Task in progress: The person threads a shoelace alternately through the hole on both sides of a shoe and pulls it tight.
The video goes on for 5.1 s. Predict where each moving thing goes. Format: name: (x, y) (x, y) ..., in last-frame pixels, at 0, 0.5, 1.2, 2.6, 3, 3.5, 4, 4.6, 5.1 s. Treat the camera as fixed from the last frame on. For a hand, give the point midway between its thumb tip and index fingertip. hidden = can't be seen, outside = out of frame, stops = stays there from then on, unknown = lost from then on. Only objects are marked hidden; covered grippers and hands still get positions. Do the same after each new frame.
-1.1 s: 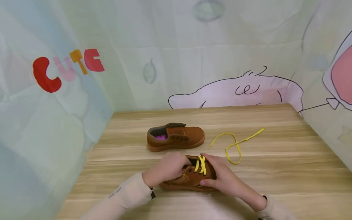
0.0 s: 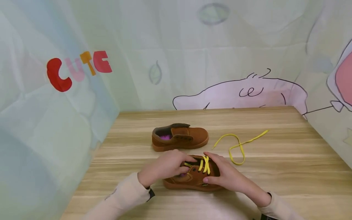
left hand: (185, 165) (182, 163) (184, 140) (188, 161) (187, 161) (188, 160) (186, 155) (190, 161) (183, 162)
right hand: (196, 164) (196, 163) (184, 156) (194, 130) (190, 145) (190, 147) stops

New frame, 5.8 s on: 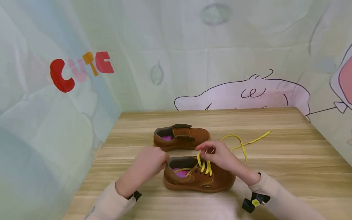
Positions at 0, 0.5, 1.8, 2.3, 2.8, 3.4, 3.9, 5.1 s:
left hand: (156, 161) (189, 166) (161, 162) (162, 160) (180, 159) (188, 172) (188, 173) (189, 196)
right hand: (192, 152) (193, 153) (195, 165) (192, 160) (180, 158) (187, 161) (190, 166) (195, 165)

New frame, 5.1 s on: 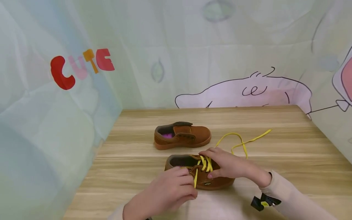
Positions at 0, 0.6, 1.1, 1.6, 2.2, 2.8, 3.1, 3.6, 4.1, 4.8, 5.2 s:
yellow shoelace: (204, 165) (203, 164) (203, 164) (203, 162) (203, 165) (201, 168) (197, 168) (202, 161) (203, 163) stops
left hand: (190, 194) (181, 165) (178, 160) unknown
right hand: (196, 163) (196, 163) (191, 160) (185, 146) (189, 149) (194, 160) (191, 159) (195, 159) (197, 164) (198, 165) (212, 170)

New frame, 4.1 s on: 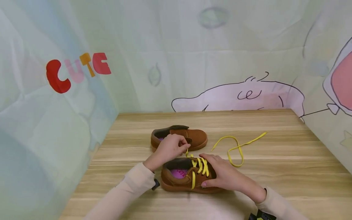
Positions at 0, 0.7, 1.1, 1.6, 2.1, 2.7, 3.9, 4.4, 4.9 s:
brown suede shoe: (195, 177) (195, 177) (196, 177) (196, 176) (239, 146) (276, 140) (276, 149) stops
yellow shoelace: (200, 166) (200, 167) (200, 167) (202, 166) (243, 137) (282, 132) (286, 139) stops
yellow shoelace: (238, 147) (238, 147) (238, 147) (238, 147) (238, 147) (238, 147) (238, 147) (238, 147) (230, 156)
left hand: (181, 146) (179, 152) (172, 167) (170, 167) (208, 143) (247, 137) (239, 131) (180, 136) (173, 144)
right hand: (193, 167) (195, 168) (209, 173) (212, 172) (251, 145) (284, 139) (287, 128) (220, 134) (205, 143)

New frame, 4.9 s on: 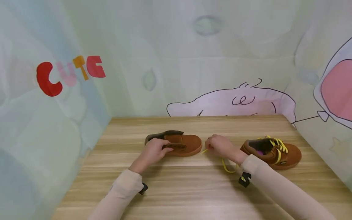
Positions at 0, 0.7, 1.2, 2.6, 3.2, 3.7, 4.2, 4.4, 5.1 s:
brown suede shoe: (174, 144) (181, 157) (189, 165) (193, 173) (193, 174) (190, 173) stops
yellow shoelace: (224, 162) (218, 143) (257, 214) (218, 218) (218, 215) (217, 212) (213, 206) (212, 205) (210, 201)
left hand: (167, 148) (178, 163) (187, 170) (198, 168) (196, 168) (197, 148) (192, 155) (191, 153) (191, 150)
right hand: (200, 148) (230, 93) (238, 133) (200, 181) (202, 178) (195, 158) (197, 142) (196, 150) (195, 159)

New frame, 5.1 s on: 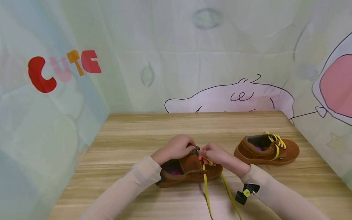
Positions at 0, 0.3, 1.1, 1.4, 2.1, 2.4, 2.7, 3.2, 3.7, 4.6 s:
yellow shoelace: (208, 199) (207, 198) (208, 199) (207, 197) (209, 194) (207, 187) (206, 181) (204, 175) (205, 175) (209, 196)
left hand: (189, 147) (188, 146) (188, 148) (185, 136) (192, 159) (197, 171) (195, 172) (194, 171) stops
right hand: (193, 155) (193, 156) (191, 155) (194, 147) (190, 127) (191, 114) (191, 108) (193, 97) (190, 106) (188, 151)

